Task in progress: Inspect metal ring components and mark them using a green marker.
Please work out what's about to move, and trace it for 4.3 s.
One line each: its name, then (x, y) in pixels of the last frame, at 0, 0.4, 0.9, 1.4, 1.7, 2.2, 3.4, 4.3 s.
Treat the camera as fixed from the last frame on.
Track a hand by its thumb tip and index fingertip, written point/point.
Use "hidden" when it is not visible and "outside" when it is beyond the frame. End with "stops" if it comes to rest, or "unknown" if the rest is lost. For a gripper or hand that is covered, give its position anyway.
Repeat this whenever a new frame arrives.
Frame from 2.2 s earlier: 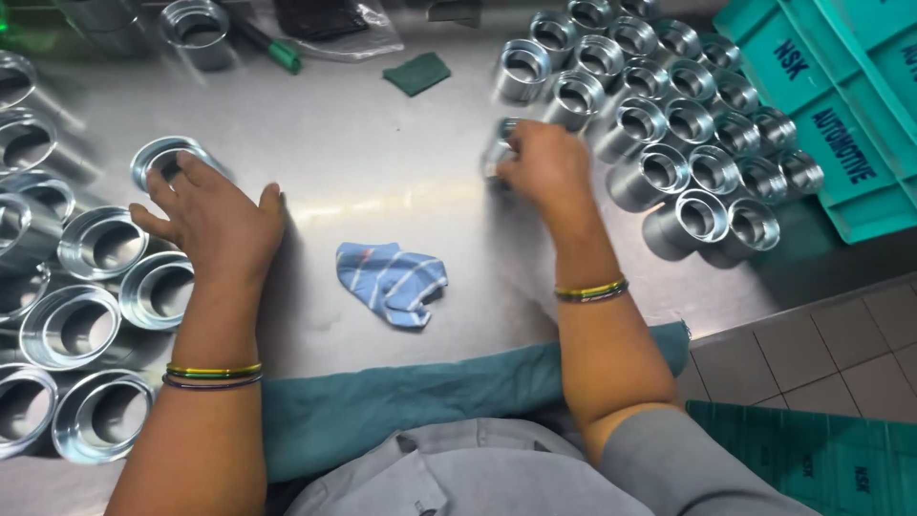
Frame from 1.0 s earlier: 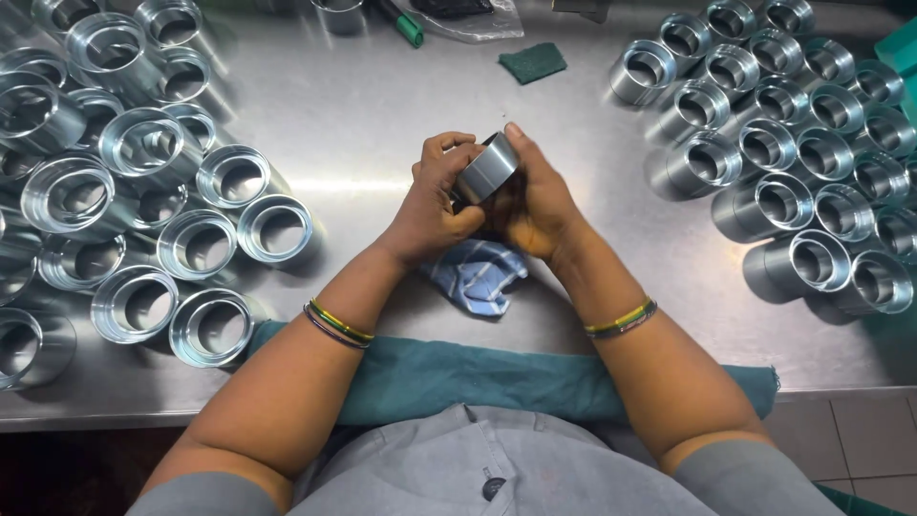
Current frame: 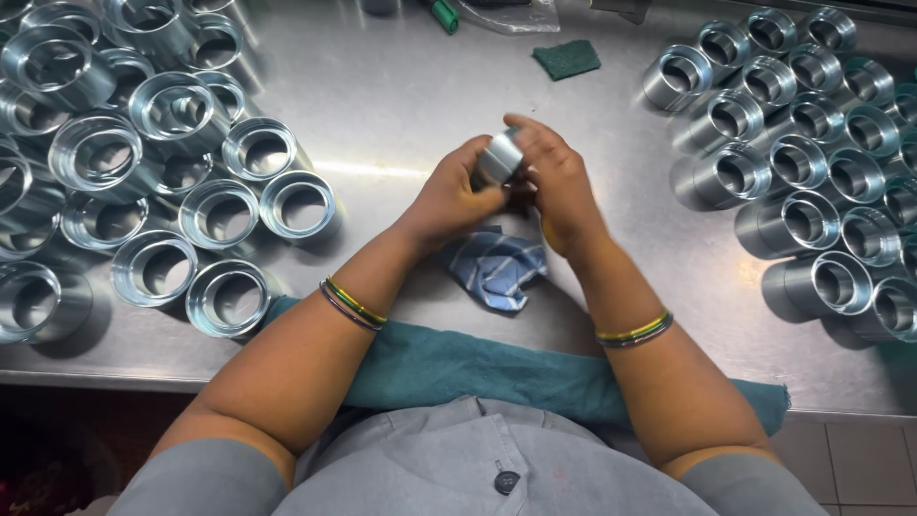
shiny metal ring: (500, 158) (481, 189) (665, 130) (677, 133) stops
shiny metal ring: hidden hidden hidden (247, 105) (251, 112) (295, 88) (513, 150) (488, 146)
left hand: (505, 190)/(510, 156) (448, 132)/(472, 154) (372, 137)/(312, 110) (354, 128)/(282, 64) (345, 131)/(274, 71) (341, 91)/(306, 70) (505, 194)/(515, 142) (455, 115)/(481, 135)
right hand: (514, 150)/(504, 132) (502, 158)/(492, 169) (616, 147)/(632, 135) (550, 169)/(558, 152) (552, 165)/(560, 152) (555, 165)/(561, 157) (540, 133)/(505, 137) (540, 140)/(515, 151)

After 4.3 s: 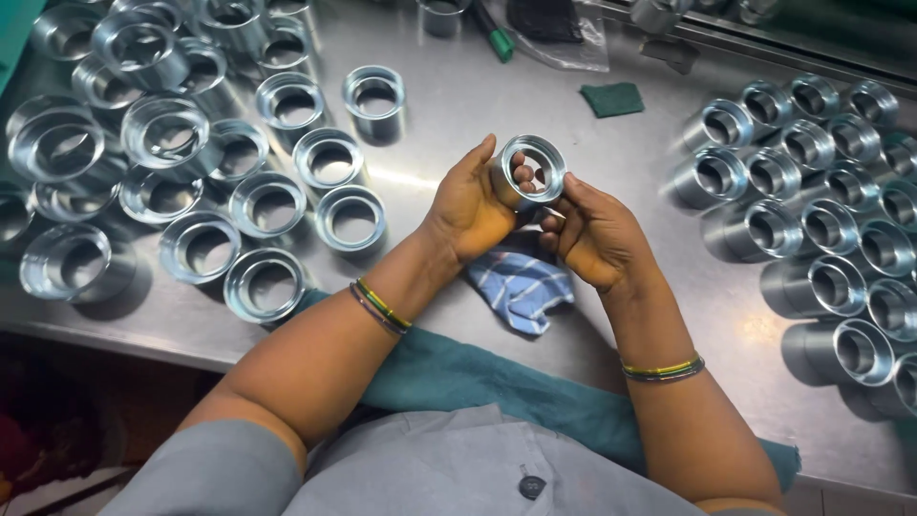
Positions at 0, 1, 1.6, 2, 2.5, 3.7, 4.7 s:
shiny metal ring: (529, 172) (666, 140) stops
shiny metal ring: (374, 99) (527, 181) (539, 201) (554, 197) (529, 185) (650, 178) (650, 178)
shiny metal ring: hidden hidden (379, 112) (379, 112) (379, 112) (562, 206) (554, 191)
left hand: (498, 138)/(520, 160) (527, 215)/(520, 183) (530, 238)/(548, 190) (533, 236)/(549, 185) (496, 156)/(516, 176) (532, 248)/(556, 190) (538, 229)/(553, 183)
right hand: (575, 171)/(549, 178) (517, 205)/(557, 153) (558, 184)/(536, 173) (549, 195)/(548, 163) (568, 187)/(541, 196) (578, 175)/(540, 177) (560, 186)/(553, 158)

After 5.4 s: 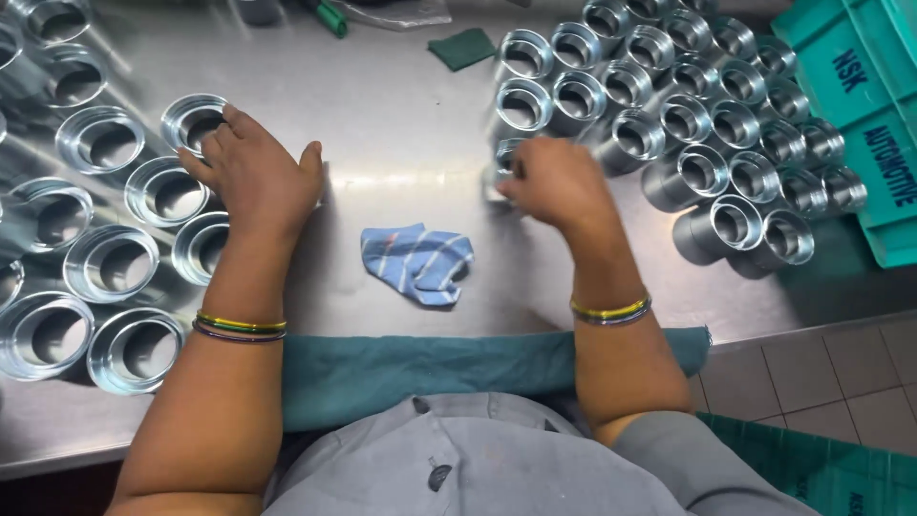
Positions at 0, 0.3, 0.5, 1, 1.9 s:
shiny metal ring: (510, 166) (567, 148) stops
shiny metal ring: (199, 128) (304, 153) (364, 143) (418, 153) (415, 150)
left hand: (316, 146)/(220, 105) (348, 175)/(320, 158) (390, 167)/(370, 144) (418, 200)/(416, 140) (416, 196)/(412, 134)
right hand: (493, 183)/(513, 176) (497, 146)/(505, 125) (400, 175)/(412, 129) (421, 144)/(403, 133) (408, 154)/(405, 110)

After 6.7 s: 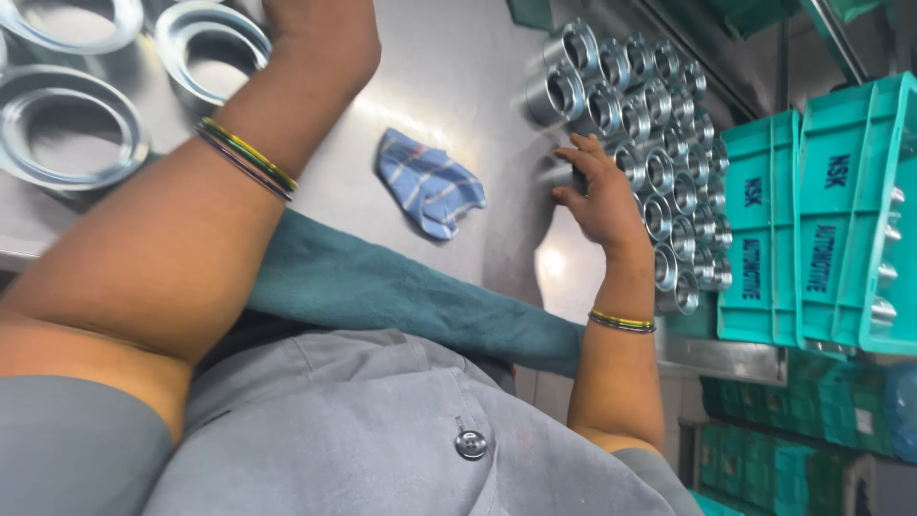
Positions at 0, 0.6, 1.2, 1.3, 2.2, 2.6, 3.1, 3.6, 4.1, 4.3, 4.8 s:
shiny metal ring: (565, 172) (673, 169) stops
shiny metal ring: hidden (492, 66) (503, 72) (498, 76) (484, 54) (466, 46) (468, 42) (476, 69) (487, 86) (487, 102) (477, 122)
blue striped cloth: (430, 185) (430, 185) (430, 185) (430, 185) (430, 185) (423, 217) (465, 210) stops
green scouring pad: (530, 13) (530, 13) (530, 13) (530, 13) (530, 13) (530, 13) (530, 13) (531, 29) (557, 99) (565, 110) (561, 135)
right hand: (556, 196)/(561, 151) (542, 62)/(458, 70) (526, 69)/(508, 33) (543, 60)/(491, 51) (531, 59)/(451, 90) (429, 226)/(426, 182) (508, 131)/(506, 122) (533, 63)/(542, 22) (573, 72)/(567, 51) (615, 42)/(564, 55) (592, 69)/(558, 120)

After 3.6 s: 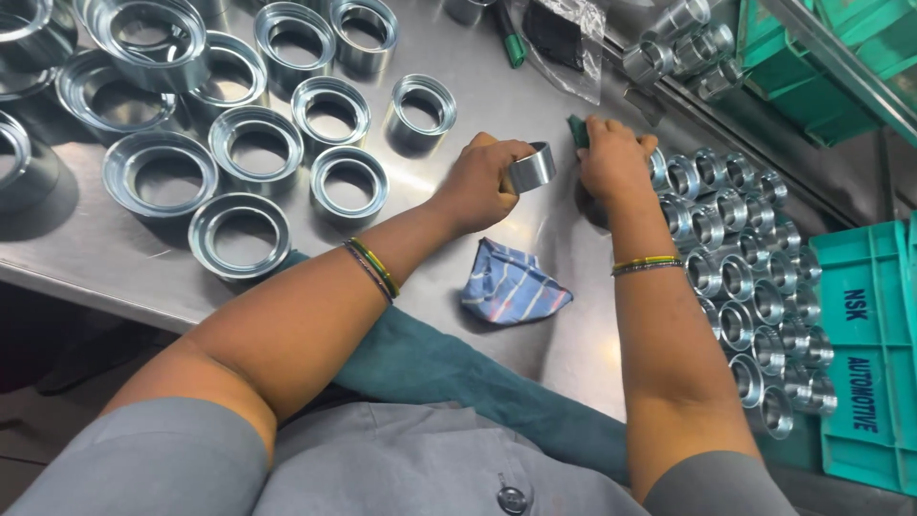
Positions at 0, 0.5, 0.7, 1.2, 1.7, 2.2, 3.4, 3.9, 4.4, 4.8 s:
shiny metal ring: (529, 168) (539, 181) (539, 193) (533, 209) (520, 208) (521, 199) (552, 152) (548, 148) (527, 130) (536, 171)
green scouring pad: (579, 133) (599, 189) (604, 198) (597, 218) (546, 209) (557, 198) hidden hidden hidden hidden
left hand: (508, 184)/(532, 156) (514, 202)/(538, 185) (516, 212)/(543, 185) (501, 225)/(537, 201) (508, 224)/(546, 191) (499, 215)/(539, 183) (526, 191)/(551, 137) (517, 191)/(547, 134) (505, 96)/(518, 116) (497, 85)/(518, 121)
right hand: (581, 159)/(588, 127) (613, 167)/(606, 152) (645, 144)/(602, 155) (623, 167)/(598, 207) (542, 170)/(551, 123) (515, 174)/(531, 125) (558, 153)/(563, 122) (572, 146)/(551, 124) (575, 137)/(543, 146) (540, 189)/(538, 187)

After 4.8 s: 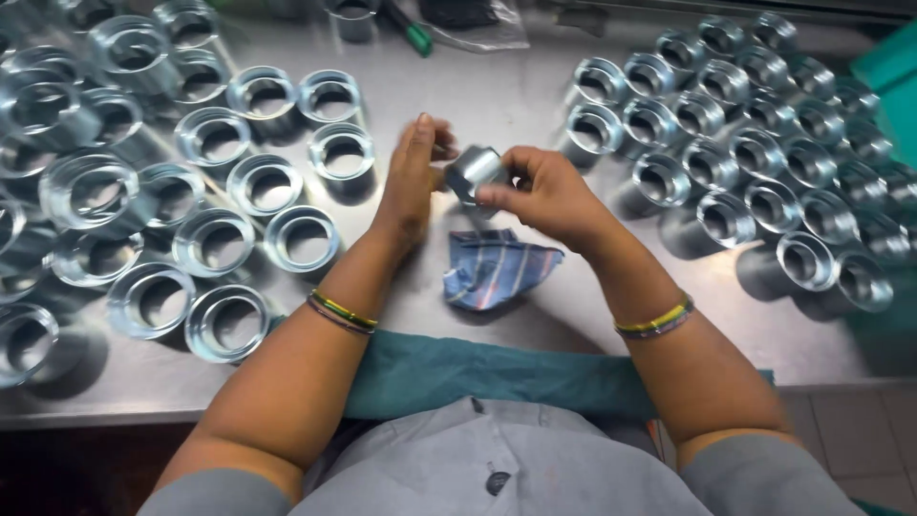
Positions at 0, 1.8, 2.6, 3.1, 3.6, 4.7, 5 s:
shiny metal ring: (477, 176) (610, 193) stops
shiny metal ring: (342, 156) (393, 140) (461, 145) (463, 155) (462, 151) (464, 140) (459, 155)
left hand: (413, 120)/(451, 137) (419, 159)/(406, 152) (460, 194)/(459, 133) (460, 199)/(461, 136) (459, 201)/(466, 134) (448, 150)/(463, 136) (436, 140)/(464, 150)
right hand: (488, 191)/(492, 188) (654, 421)/(627, 370) (479, 147)/(464, 122) (482, 146)/(466, 129) (494, 131)/(465, 135) (475, 137)/(464, 120) (473, 141)/(465, 122)

